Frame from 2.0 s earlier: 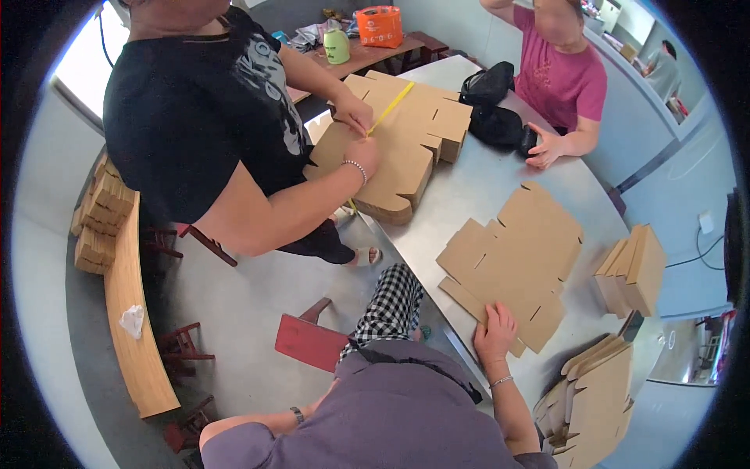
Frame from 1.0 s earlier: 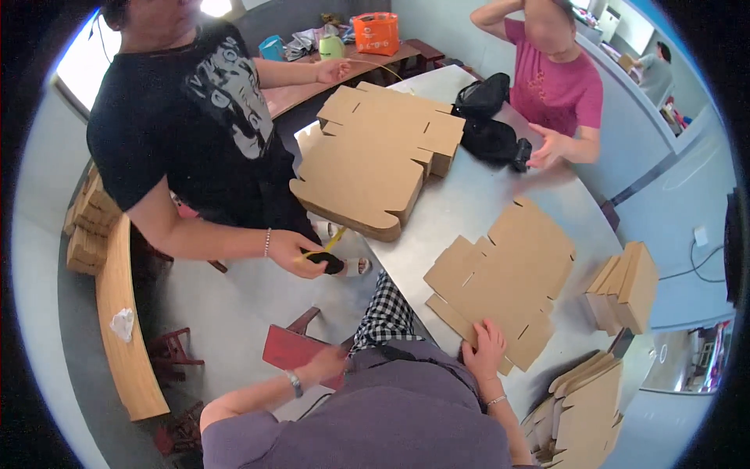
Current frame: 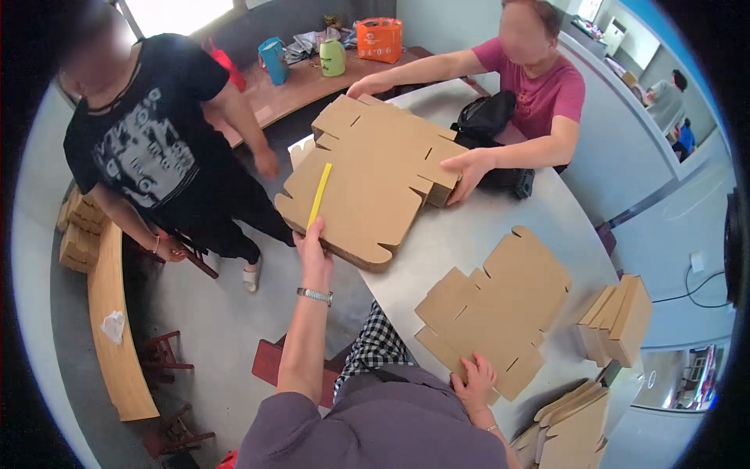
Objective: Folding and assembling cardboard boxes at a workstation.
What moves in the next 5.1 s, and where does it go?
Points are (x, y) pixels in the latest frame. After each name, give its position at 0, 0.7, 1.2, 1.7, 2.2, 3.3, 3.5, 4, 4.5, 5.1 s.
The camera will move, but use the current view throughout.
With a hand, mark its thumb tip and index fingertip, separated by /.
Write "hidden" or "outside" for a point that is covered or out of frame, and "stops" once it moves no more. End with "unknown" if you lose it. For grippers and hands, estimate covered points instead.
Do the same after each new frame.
stack of flat cardboard box blanks: (373, 178) (371, 149) (385, 102) (446, 106) (479, 223) (450, 258) (451, 258) (443, 231) (404, 179) (395, 181)
yellow plastic packing strap: (320, 195) (335, 129) (376, 52) (473, 93) (491, 134) (385, 181) (385, 181) (385, 181) (385, 181) (229, 234)
left hand: (319, 219)/(306, 215) (324, 155)/(296, 153) (362, 63)/(325, 41) (444, 92)/(444, 21) (409, 281)/(455, 233) (367, 280)/(364, 264) (378, 296)/(378, 281) (365, 264)/(368, 251) (300, 186)/(309, 185) (221, 220)/(227, 220)
right hand: (452, 378)/(463, 361) (451, 376)/(461, 360) (448, 375)/(458, 360) (447, 376)/(458, 362) (484, 357)/(484, 341) (504, 301)/(517, 288) (501, 303)/(517, 286) (499, 269)/(515, 255) (432, 211)/(458, 212) (425, 204)/(462, 209)

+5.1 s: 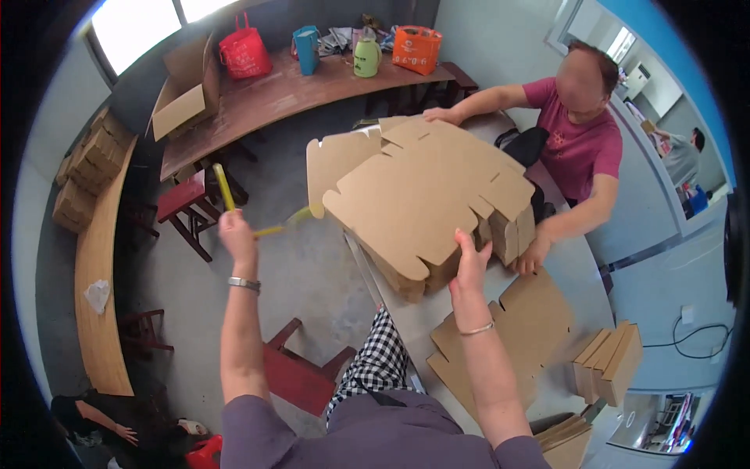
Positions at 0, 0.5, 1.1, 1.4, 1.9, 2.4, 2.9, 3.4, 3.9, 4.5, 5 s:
stack of flat cardboard box blanks: (428, 199) (421, 214) (421, 217) (415, 221) (393, 249) (395, 248) (396, 247) (394, 250) (382, 229) (413, 172) (412, 172)
yellow plastic packing strap: (252, 231) (156, 223) (239, 301) stops
left hand: (236, 209)/(242, 210) (104, 299)/(108, 295) (328, 294)/(326, 290) (362, 270)/(357, 264) (341, 331)/(349, 318) (336, 331)/(352, 322) unknown
right hand: (461, 232)/(490, 239) (453, 264)/(481, 267) (442, 269)/(467, 268) (436, 275)/(462, 275) (410, 315)/(444, 295) (391, 326)/(443, 300) (387, 330)/(441, 302) (385, 332)/(439, 303) (397, 286)/(422, 274) (424, 310)/(427, 297) (444, 340)/(442, 329)

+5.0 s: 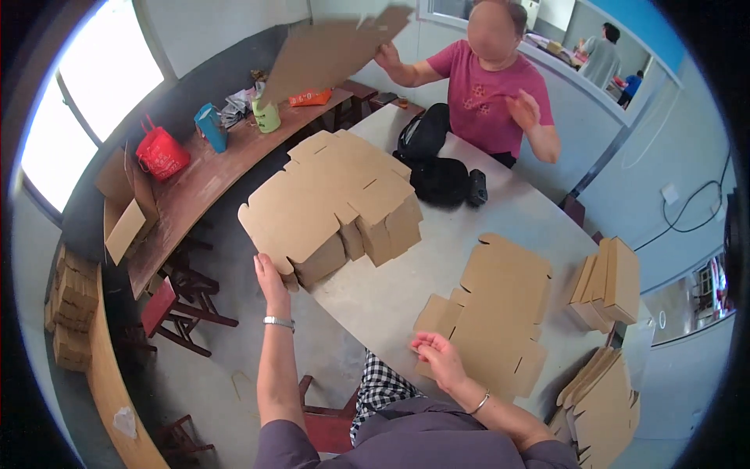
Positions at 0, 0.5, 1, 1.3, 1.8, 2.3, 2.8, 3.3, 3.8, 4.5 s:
cardboard mailer box blank: (490, 317) (490, 317) (490, 317) (490, 317) (490, 317) (486, 328) (481, 326) (472, 328) stops
left hand: (265, 254)/(262, 249) (352, 333)/(335, 319) (381, 351)/(377, 333) (379, 349)/(375, 332) (374, 355)/(371, 336) (398, 370)/(402, 349) (417, 386)/(433, 364) (397, 396)/(422, 375) (413, 379)/(415, 374) (410, 371)/(409, 370)
right hand: (420, 346)/(415, 336) (476, 353)/(474, 343) (496, 372)/(499, 361) (505, 365)/(508, 355) (541, 350)/(540, 337) (505, 404)/(521, 385) (485, 409)/(498, 385) (481, 410)/(488, 395) (486, 398)/(486, 395) (496, 403)/(503, 396)

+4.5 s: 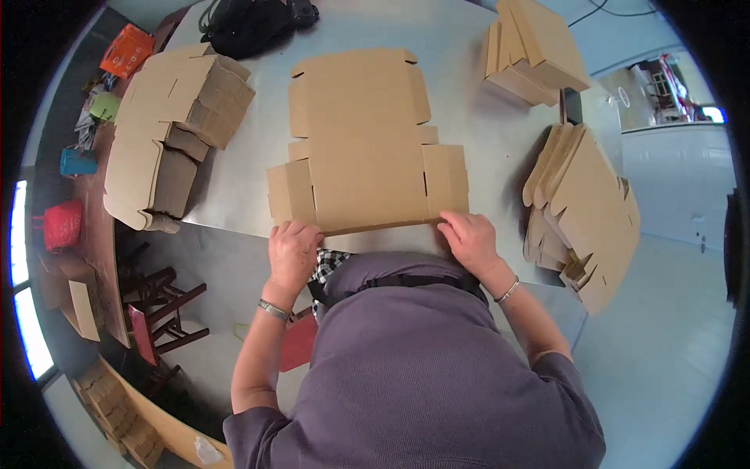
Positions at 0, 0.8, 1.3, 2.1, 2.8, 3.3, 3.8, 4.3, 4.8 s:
cardboard mailer box blank: (364, 145) (365, 143) (368, 139) (351, 151) (361, 134) (364, 136) (364, 142) (358, 142) (355, 133)
left hand: (317, 235)/(316, 235) (301, 241)/(293, 232) (308, 240)/(303, 234) (331, 248)/(319, 237) (326, 229)/(323, 216) (326, 231)/(323, 218) (307, 223)/(295, 209) (305, 253)/(292, 232) (286, 220)/(267, 208)
right hand: (442, 226)/(446, 215) (434, 226)/(426, 210) (438, 229)/(430, 222) (430, 228)/(421, 219) (434, 214)/(429, 199) (433, 219)/(425, 206) (451, 206)/(464, 179) (434, 205)/(440, 181) (379, 221)/(378, 219)

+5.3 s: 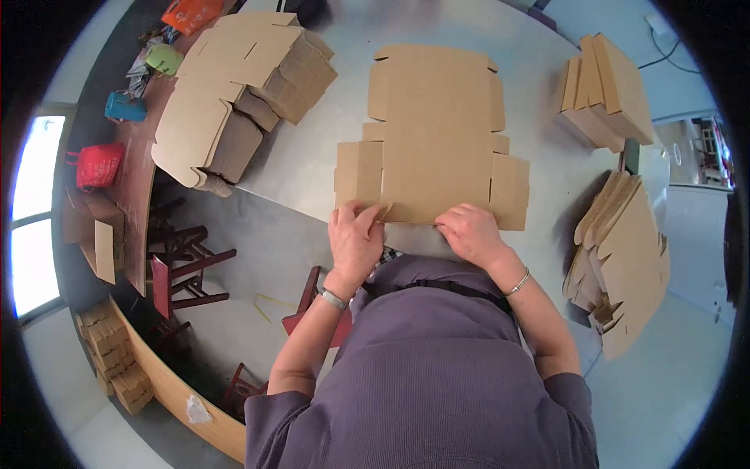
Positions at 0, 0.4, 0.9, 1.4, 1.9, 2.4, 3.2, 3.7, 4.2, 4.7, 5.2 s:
cardboard mailer box blank: (435, 138) (434, 137) (436, 137) (439, 137) (440, 135) (441, 135) (443, 135) (440, 142) (425, 146) (411, 147) (409, 146)
left hand: (374, 227)/(378, 208) (341, 200)/(329, 186) (379, 210)/(368, 205) (379, 208)/(374, 200) (384, 210)/(384, 204) (386, 205)/(375, 193) (383, 183)/(374, 179) (455, 242)/(466, 220) (454, 243)/(478, 230) (456, 236)/(472, 221) (454, 231)/(459, 202)
right hand: (441, 229)/(442, 225) (440, 229)/(442, 225) (440, 228)/(441, 225) (440, 228)/(444, 228) (403, 179)/(409, 180) (397, 179)/(414, 187) (396, 184)/(412, 193) (522, 210)/(533, 198) (503, 215)/(506, 211) (489, 214)/(490, 197) (462, 213)/(475, 189)

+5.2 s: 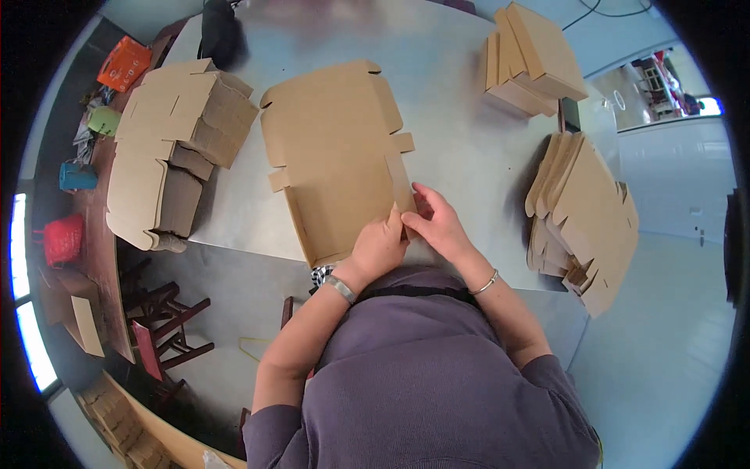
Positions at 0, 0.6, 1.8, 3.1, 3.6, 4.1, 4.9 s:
cardboard mailer box blank: (339, 163) (339, 164) (352, 177) (356, 171) (356, 167) (359, 188) (359, 212)
left hand: (401, 235)/(399, 205) (392, 251)/(395, 216) (283, 194)/(279, 191) (395, 218)/(391, 176) (396, 214)/(391, 180) (398, 209)/(390, 175) (387, 207)/(382, 185)
right hand: (404, 216)/(413, 188) (411, 199)/(419, 195) (412, 158)/(417, 155) (405, 168)/(414, 165) (387, 83)/(400, 69) (420, 158)/(422, 146) (410, 206)/(411, 183)

